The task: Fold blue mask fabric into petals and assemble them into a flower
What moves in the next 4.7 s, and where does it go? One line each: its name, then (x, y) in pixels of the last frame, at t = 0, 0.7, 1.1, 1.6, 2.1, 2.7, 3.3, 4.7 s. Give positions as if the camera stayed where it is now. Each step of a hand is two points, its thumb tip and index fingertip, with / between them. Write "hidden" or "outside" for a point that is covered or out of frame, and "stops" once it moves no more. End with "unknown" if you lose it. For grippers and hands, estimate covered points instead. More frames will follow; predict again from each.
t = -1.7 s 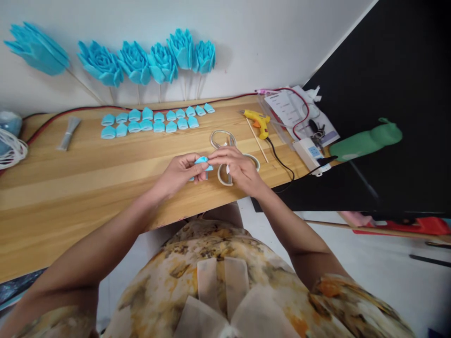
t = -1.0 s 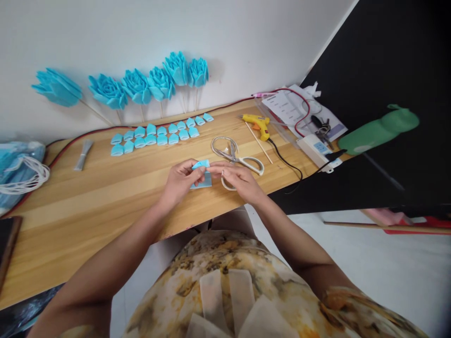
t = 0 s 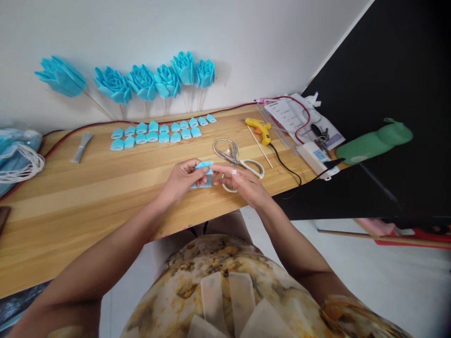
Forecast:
left hand: (214, 170)/(206, 176) (202, 159)/(201, 169) (210, 167)/(203, 167) stops
right hand: (230, 171)/(210, 169) (225, 168)/(209, 168) (224, 168)/(209, 167) (221, 165)/(214, 164) (219, 164)/(213, 168) (210, 168)/(209, 173) (213, 169)/(210, 171) (213, 164)/(209, 148)

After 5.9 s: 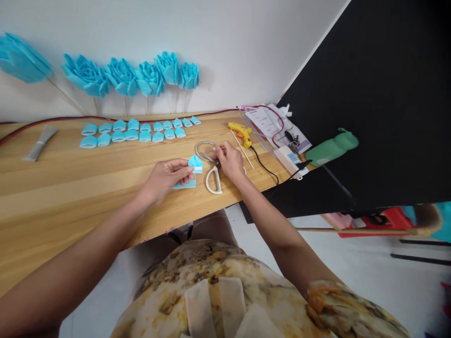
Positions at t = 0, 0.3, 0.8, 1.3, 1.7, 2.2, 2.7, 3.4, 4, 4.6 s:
folded blue mask fabric petal: (196, 164) (195, 166) (195, 166) (194, 165) (194, 166) (194, 166) (194, 167) (195, 167) (194, 179) (193, 173)
small white tape strip: hidden (211, 161) (202, 164) (199, 163) (199, 163) (200, 162) (198, 163) (197, 168) (196, 170) (194, 173)
right hand: (217, 147)/(215, 150) (213, 158)/(209, 158) (205, 167)/(199, 166) (203, 166)/(198, 165) (203, 165)/(198, 165) (204, 164)/(199, 164) (201, 165)/(198, 166) (198, 168)/(196, 151) (194, 181)/(183, 163) (197, 170)/(199, 172)

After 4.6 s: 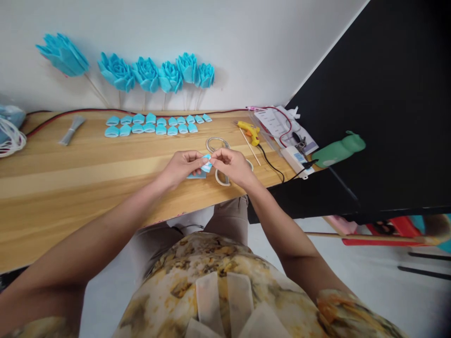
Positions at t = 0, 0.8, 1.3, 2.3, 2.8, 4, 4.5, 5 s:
folded blue mask fabric petal: (206, 163) (201, 152) (191, 139) (195, 145) (198, 146) (193, 143) (194, 143) (188, 137)
small white tape strip: (207, 163) (202, 153) (193, 138) (197, 145) (200, 146) (194, 143) (195, 143) (189, 135)
left hand: (212, 160)/(204, 166) (205, 154)/(197, 160) (195, 142)/(190, 149) (199, 147)/(190, 154) (201, 150)/(194, 156) (193, 141)/(188, 150) (197, 146)/(190, 153) (190, 139)/(185, 148)
right hand: (210, 161)/(211, 163) (202, 151)/(206, 154) (197, 125)/(195, 138) (195, 134)/(199, 147) (194, 133)/(199, 144) (194, 137)/(197, 145) (195, 135)/(198, 146) (193, 140)/(196, 148)

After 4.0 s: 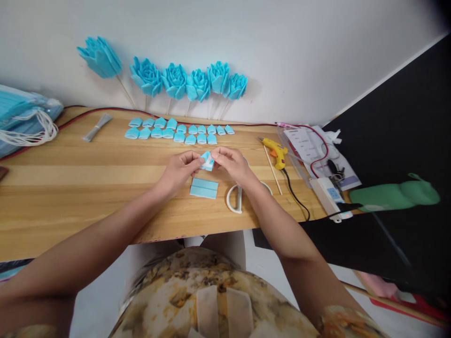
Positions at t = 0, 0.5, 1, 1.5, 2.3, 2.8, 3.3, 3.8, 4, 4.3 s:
folded blue mask fabric petal: (207, 161) (208, 161) (203, 152) (208, 158) (207, 157) (206, 160) (211, 165) (204, 152) stops
small white tape strip: (209, 161) (210, 161) (205, 150) (211, 155) (209, 156) (208, 159) (213, 166) (206, 150) stops
left hand: (208, 159)/(201, 166) (211, 165)/(202, 171) (205, 156)/(198, 165) (207, 159)/(201, 168) (205, 157)/(200, 167) (209, 163)/(201, 166) (214, 167)/(206, 174) (205, 157)/(199, 163) (200, 152)/(196, 156) (205, 157)/(202, 161)

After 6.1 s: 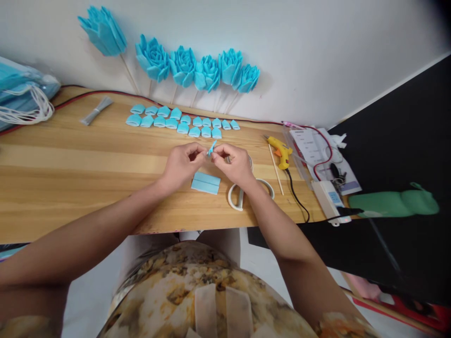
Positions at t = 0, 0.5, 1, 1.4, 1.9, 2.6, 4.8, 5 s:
folded blue mask fabric petal: (212, 148) (213, 144) (210, 146) (210, 147) (211, 145) (214, 147) (185, 145) (182, 142)
small white tape strip: hidden (214, 143) (213, 146) (212, 146) (213, 145) hidden (189, 143) (184, 139)
left hand: (206, 154)/(206, 159) (199, 143)/(203, 146) (209, 152)/(204, 157) (208, 150)/(202, 158) (204, 144)/(201, 146) (208, 154)/(208, 155) (137, 148)/(142, 152) (149, 143)/(146, 153)
right hand: (213, 155)/(214, 160) (216, 149)/(216, 155) (212, 152)/(215, 160) (212, 154)/(216, 160) (213, 152)/(215, 159) (213, 154)/(214, 160) (191, 153)/(196, 161) (186, 149)/(191, 158)

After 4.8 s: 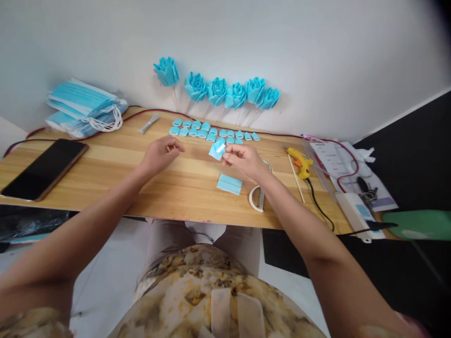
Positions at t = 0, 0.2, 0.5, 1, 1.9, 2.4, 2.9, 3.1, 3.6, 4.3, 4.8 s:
folded blue mask fabric petal: (218, 149) (215, 147) (217, 147) (218, 157) (213, 157) (215, 151) (217, 150) (217, 151) (219, 152) (220, 146) (216, 148)
small white tape strip: (221, 147) (217, 145) (219, 147) (220, 158) (216, 160) hidden hidden hidden hidden (203, 144) (184, 163)
left hand: (179, 150)/(182, 154) (189, 147)/(185, 155) (213, 150)/(208, 157) (217, 161)/(209, 165) (217, 160)/(211, 161) (209, 146)/(205, 151) (213, 156)/(215, 158) (214, 157)/(215, 159) (212, 158)/(215, 160) (199, 144)/(198, 148) (179, 154)/(179, 161)

